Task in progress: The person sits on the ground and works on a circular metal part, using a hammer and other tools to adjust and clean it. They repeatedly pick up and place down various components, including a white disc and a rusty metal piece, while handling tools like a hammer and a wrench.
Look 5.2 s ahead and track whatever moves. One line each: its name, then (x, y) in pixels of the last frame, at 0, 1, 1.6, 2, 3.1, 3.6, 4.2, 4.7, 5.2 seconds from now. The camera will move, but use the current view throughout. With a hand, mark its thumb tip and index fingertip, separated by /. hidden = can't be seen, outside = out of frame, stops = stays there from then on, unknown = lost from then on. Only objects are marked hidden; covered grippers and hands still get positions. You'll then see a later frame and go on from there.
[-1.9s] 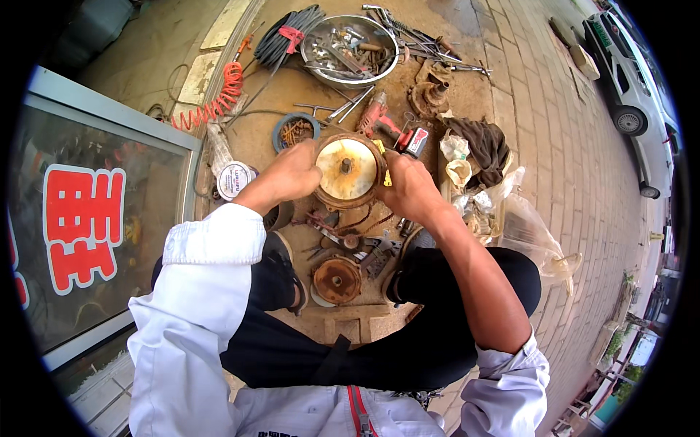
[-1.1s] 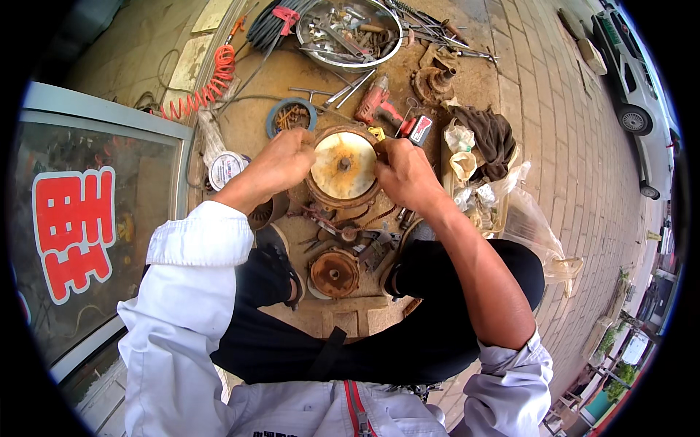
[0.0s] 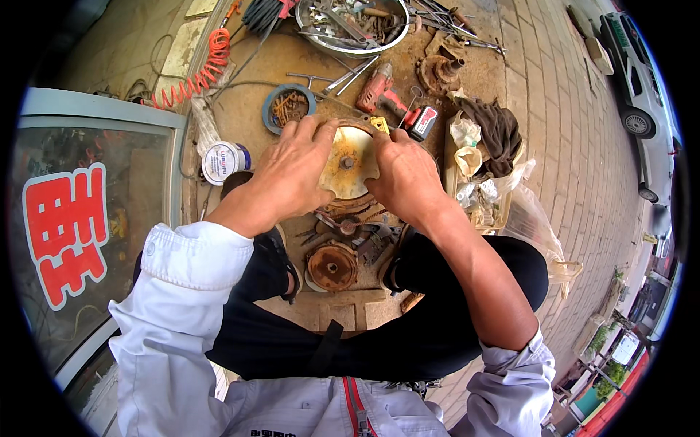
T-handle socket wrench: (308, 96) (308, 96) (308, 96) (308, 96) (308, 96) (308, 96) (305, 115) (312, 112) (314, 107)
left hand: (323, 189)/(331, 120) (318, 166)/(337, 116) (254, 159)/(250, 120) (198, 166)/(173, 127) (212, 188)/(189, 146) (273, 134)/(274, 139) (301, 152)/(295, 157) (305, 133)/(311, 141) (298, 126)/(305, 138)
right hand: (379, 175)/(381, 147) (392, 163)/(385, 129) (456, 194)/(476, 189) (486, 211)/(503, 204) (472, 221)/(489, 213) (492, 236)/(508, 219) (473, 234)/(484, 195) (460, 238)/(471, 206) (462, 245)/(475, 212)

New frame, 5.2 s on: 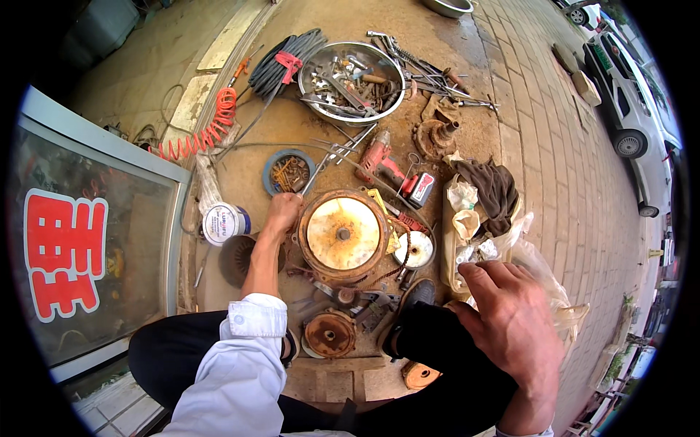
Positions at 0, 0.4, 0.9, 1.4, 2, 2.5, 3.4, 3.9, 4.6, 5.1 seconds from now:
T-handle socket wrench: (315, 175) (305, 188) (307, 204) (292, 227) (248, 271) (203, 223) hidden (204, 299) (330, 244) (396, 342)
claw hammer: (371, 309) (371, 309) (371, 309) (371, 309) (371, 309) (375, 310) (408, 315) (570, 385) (553, 390) (532, 392)
left hand: (300, 193)/(306, 205) (284, 201)/(289, 209) (274, 204)/(284, 211) (230, 186)/(222, 184) (190, 195)/(186, 183) (188, 184)/(191, 175) (70, 104)/(115, 70) (333, 195)/(337, 190) (335, 198)/(335, 196) (398, 190)/(396, 177)
right hand: (461, 308)/(472, 275) (456, 315)/(467, 292) (464, 317)/(471, 309) (461, 298)/(479, 283) (453, 266)/(467, 259) (359, 301)/(373, 308) (412, 292)/(422, 292) (597, 302)/(590, 284) (582, 301)/(568, 285) (556, 299)/(538, 297)

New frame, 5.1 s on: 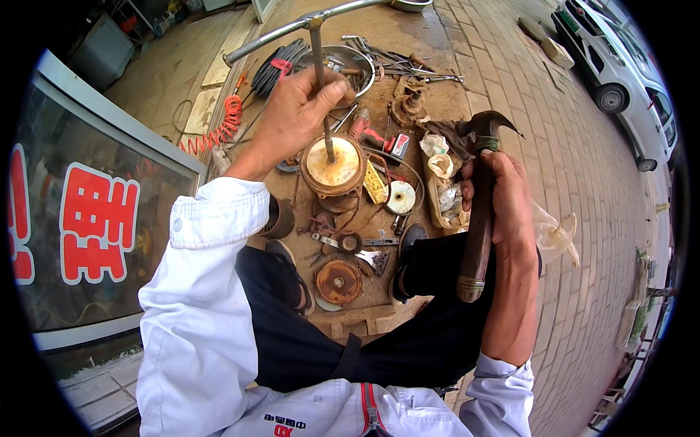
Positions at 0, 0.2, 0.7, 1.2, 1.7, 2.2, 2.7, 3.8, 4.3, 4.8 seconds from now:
T-handle socket wrench: (322, 87) (310, 87) (324, 84) (326, 86) (324, 85) (330, 86) (326, 87) (317, 84) (181, 110) hidden
claw hammer: (481, 199) (470, 200) outside outside outside (558, 7) outside (497, 154) (386, 260) (383, 262)
left hand: (341, 88)/(344, 90) (325, 56)/(337, 59) (340, 56)/(342, 70) (344, 55)/(345, 66) (346, 54)/(346, 66) (347, 54)/(348, 67) (343, 56)/(344, 71) (330, 46)/(336, 58) (179, 75)/(185, 82) (197, 287)/(198, 295)
right hand: (488, 151)/(474, 157) (463, 161)/(456, 167) (502, 22)/(477, 43) (404, 14)/(453, 50) unknown

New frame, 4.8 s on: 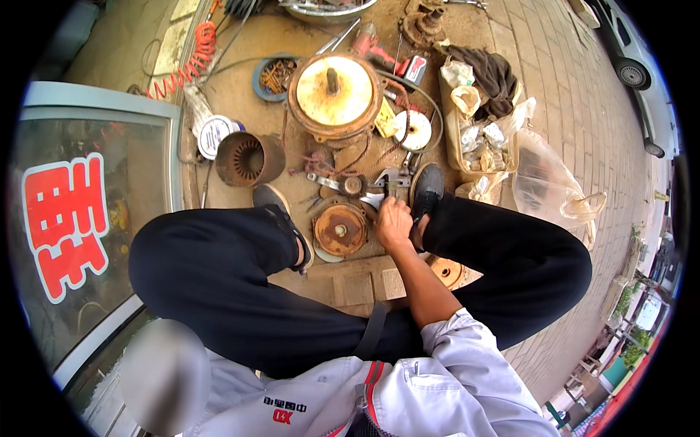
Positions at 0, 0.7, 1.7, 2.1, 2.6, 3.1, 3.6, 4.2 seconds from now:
rusty round metal pump casing: (340, 229) (337, 231) (405, 231) (376, 176) (408, 205) (433, 298) (420, 381) (422, 331)
left hand: (184, 253)/(186, 261) (213, 309)/(217, 314) (298, 185)/(327, 163) (256, 120)/(298, 142) (301, 218)/(283, 97) (276, 192)/(268, 168) (268, 212)/(251, 253) (282, 213)/(236, 178)
right hand: (377, 217)/(388, 207) (355, 232)/(368, 226) (464, 182)/(460, 172) (437, 138)/(414, 151) (475, 170)/(456, 164) (479, 183)/(522, 153) (498, 198)/(527, 201) (463, 202)/(508, 170)

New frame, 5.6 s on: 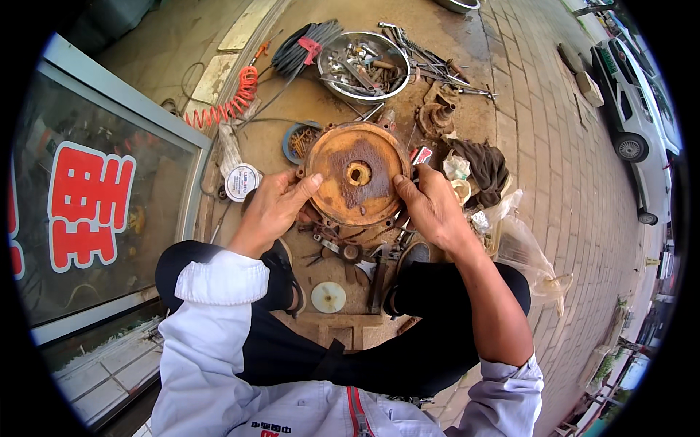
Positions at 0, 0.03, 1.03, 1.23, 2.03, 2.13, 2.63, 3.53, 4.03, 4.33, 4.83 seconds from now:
left hand: (320, 173)/(320, 186) (320, 175)/(320, 187) (325, 179)/(310, 197) (325, 177)/(313, 191) (322, 182)/(309, 191) (323, 182)/(308, 191) (324, 183)/(309, 191) (341, 217)/(309, 163) (340, 216)/(313, 166) (339, 219)/(309, 165) (319, 173)/(322, 176)
right hand: (400, 176)/(409, 187) (399, 177)/(409, 187) (386, 179)/(399, 188) (387, 178)/(400, 186) (385, 178)/(399, 186) (386, 179)/(399, 186) (386, 177)/(398, 186) (385, 179)/(393, 187) (383, 177)/(393, 185) (395, 177)/(395, 183) (402, 198)/(405, 199)

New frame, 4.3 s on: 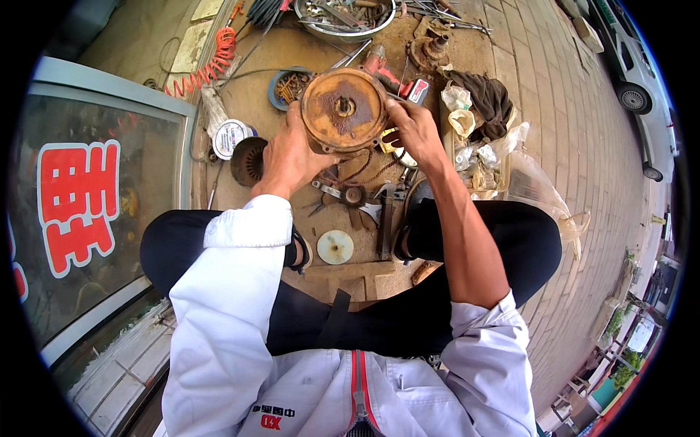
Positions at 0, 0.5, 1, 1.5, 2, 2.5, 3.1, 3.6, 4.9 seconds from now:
claw hammer: (387, 220) (387, 220) (387, 220) (387, 220) (391, 220) (423, 208) (381, 94) (427, 152) (364, 244)
left hand: (335, 157)/(297, 104) (309, 110)/(313, 115) (317, 108)/(324, 113) stops
right hand: (393, 107)/(394, 116) (402, 127)/(406, 129) (351, 101)/(359, 94) (348, 102)/(363, 99) (377, 220)/(392, 220) (422, 187)/(419, 192) (390, 103)/(408, 111) (421, 169)/(432, 182) (362, 243)/(373, 239)

